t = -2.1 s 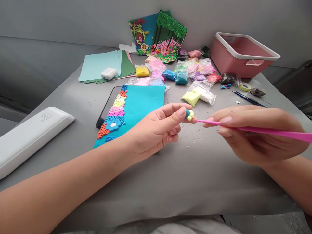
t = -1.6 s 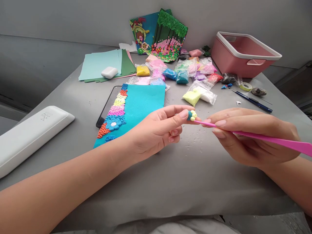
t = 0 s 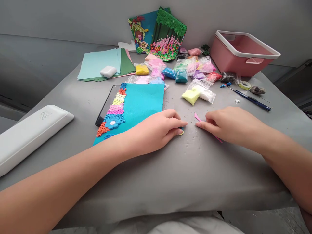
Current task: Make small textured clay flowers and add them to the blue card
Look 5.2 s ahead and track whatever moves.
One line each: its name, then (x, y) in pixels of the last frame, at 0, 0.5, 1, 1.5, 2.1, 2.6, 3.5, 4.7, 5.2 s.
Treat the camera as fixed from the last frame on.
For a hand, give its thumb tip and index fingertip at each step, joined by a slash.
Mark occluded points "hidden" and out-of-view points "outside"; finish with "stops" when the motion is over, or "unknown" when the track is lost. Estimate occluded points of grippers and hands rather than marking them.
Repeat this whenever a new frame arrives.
teal clay flower with yellow petals: (181, 131) (180, 131) (180, 131) (180, 131) (180, 131) (180, 131) (180, 131) (186, 118) (189, 118)
left hand: (181, 129)/(188, 127) (180, 118)/(187, 114) (180, 117)/(186, 118) (174, 118)/(186, 109) (200, 129)/(193, 109) (194, 112)/(188, 117) (174, 108)/(180, 113) (195, 125)/(188, 114) (202, 124)/(189, 117)
right hand: (195, 123)/(218, 130) (183, 134)/(186, 130) (181, 134)/(180, 130) (191, 119)/(182, 119) (190, 123)/(188, 125) (207, 96)/(202, 105) (193, 115)/(186, 119) (192, 118)/(194, 116) (193, 121)/(191, 119)

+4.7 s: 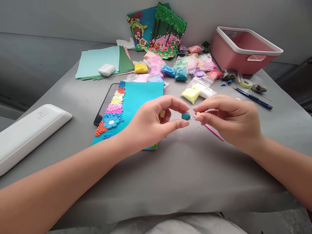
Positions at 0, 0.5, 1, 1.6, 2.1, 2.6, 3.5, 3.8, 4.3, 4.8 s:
teal clay flower with yellow petals: (186, 116) (189, 117) (190, 113) (186, 129) (182, 134) (182, 134) (182, 134) (182, 134) (182, 133) (185, 113)
small lump of pale yellow clay: (162, 114) (163, 114) (164, 114) (169, 113) (172, 112) (186, 121) hidden hidden (175, 119) (162, 100)
left hand: (195, 124)/(188, 113) (202, 123)/(189, 116) (197, 127)/(187, 112) (186, 132)/(189, 131) (182, 112)/(191, 96) (202, 127)/(196, 110) (183, 105)/(185, 107) (183, 96)/(172, 117) (186, 136)/(177, 126) (187, 123)/(169, 107)
right hand: (192, 117)/(194, 115) (193, 119)/(190, 118) (197, 117)/(190, 111) (207, 106)/(197, 109) (191, 119)/(183, 115) (192, 123)/(187, 128) (203, 104)/(198, 108) (203, 103)/(197, 98) (193, 111)/(194, 107) (199, 113)/(199, 105)

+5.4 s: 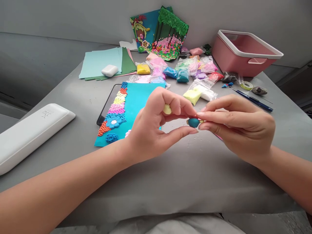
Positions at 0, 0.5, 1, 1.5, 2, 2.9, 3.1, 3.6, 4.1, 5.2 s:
teal clay flower with yellow petals: (194, 122) (194, 120) (184, 134) (184, 136) (184, 136) (184, 136) (184, 136) (184, 136) (184, 136) (187, 117)
small lump of pale yellow clay: (167, 109) (165, 104) (177, 120) hidden hidden (190, 119) (188, 112) (191, 117) hidden hidden
left hand: (197, 130)/(175, 118) (197, 130)/(173, 111) (189, 133)/(179, 127) (191, 112)/(190, 117) (209, 132)/(193, 113) (205, 120)/(195, 122) (201, 116)/(184, 122) (197, 114)/(194, 114) (182, 107)/(179, 107) (193, 122)/(191, 113)
right hand: (200, 125)/(194, 119) (201, 123)/(194, 118) (210, 106)/(200, 115) (193, 121)/(187, 117) (191, 130)/(191, 131) (204, 109)/(197, 110) (205, 104)/(199, 110) (197, 117)/(192, 123) (206, 108)/(198, 107) (195, 121)/(198, 120)

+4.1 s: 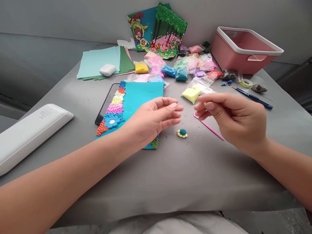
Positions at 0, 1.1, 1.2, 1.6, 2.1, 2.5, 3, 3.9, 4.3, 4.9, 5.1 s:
pink plastic sculpting tool: (209, 127) (209, 127) (209, 127) (206, 126) (203, 124) (206, 120) hidden hidden (212, 120) stops
teal clay flower with yellow petals: (182, 133) (186, 114) (187, 114) (191, 117) (186, 126) (182, 133) stops
left hand: (181, 105)/(178, 104) (191, 120)/(189, 111) (192, 118)/(189, 109) (195, 125)/(190, 114) (191, 128)/(187, 127) (183, 121)/(185, 121) (199, 120)/(189, 99) (200, 120)/(192, 110) (197, 126)/(189, 108) (199, 116)/(187, 120) (184, 115)/(178, 109)
right hand: (204, 105)/(197, 104) (194, 118)/(197, 117) (195, 117)/(195, 116) (198, 119)/(190, 115) (194, 121)/(193, 118) (210, 119)/(207, 123) (187, 126)/(180, 121) (194, 112)/(194, 115) (193, 117)/(183, 115) (215, 92)/(215, 112) (200, 105)/(202, 111)

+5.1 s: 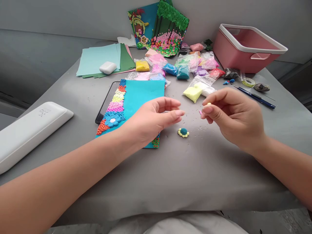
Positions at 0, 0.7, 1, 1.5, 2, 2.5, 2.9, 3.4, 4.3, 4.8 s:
teal clay flower with yellow petals: (183, 133) (184, 133) (185, 124) (188, 121) (190, 119) (189, 125) (184, 136) stops
left hand: (186, 114)/(180, 108) (187, 135)/(187, 133) (194, 130)/(187, 124) (195, 125)/(191, 107) (193, 124)/(192, 107) (188, 127)/(189, 124) (181, 120)/(190, 114) (206, 129)/(209, 95) (202, 119)/(198, 115) (185, 105)/(184, 109)
right hand: (204, 104)/(205, 111) (196, 110)/(198, 115) (200, 107)/(199, 105) (194, 122)/(189, 125) (196, 122)/(187, 118) (209, 103)/(202, 106) (199, 107)/(196, 115) (190, 128)/(185, 127) (204, 108)/(200, 113) (200, 106)/(195, 107)

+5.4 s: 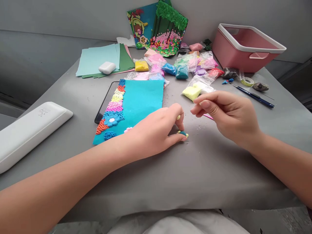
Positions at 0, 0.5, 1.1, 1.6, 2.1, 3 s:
teal clay flower with yellow petals: (183, 135) (186, 120) (188, 118) (195, 136) (191, 128) (184, 113)
small lump of pale yellow clay: (178, 117) (172, 101) (171, 98) (195, 115) (207, 104) (202, 104)
left hand: (187, 136)/(179, 125) (190, 125)/(174, 111) (194, 128)/(180, 110) (202, 150)/(203, 118) (200, 142)/(198, 112) (194, 121)/(181, 96)
right hand: (198, 102)/(193, 102) (191, 122)/(192, 120) (194, 119)/(186, 114) (196, 119)/(187, 114) (206, 108)/(199, 106) (200, 108)/(197, 102)

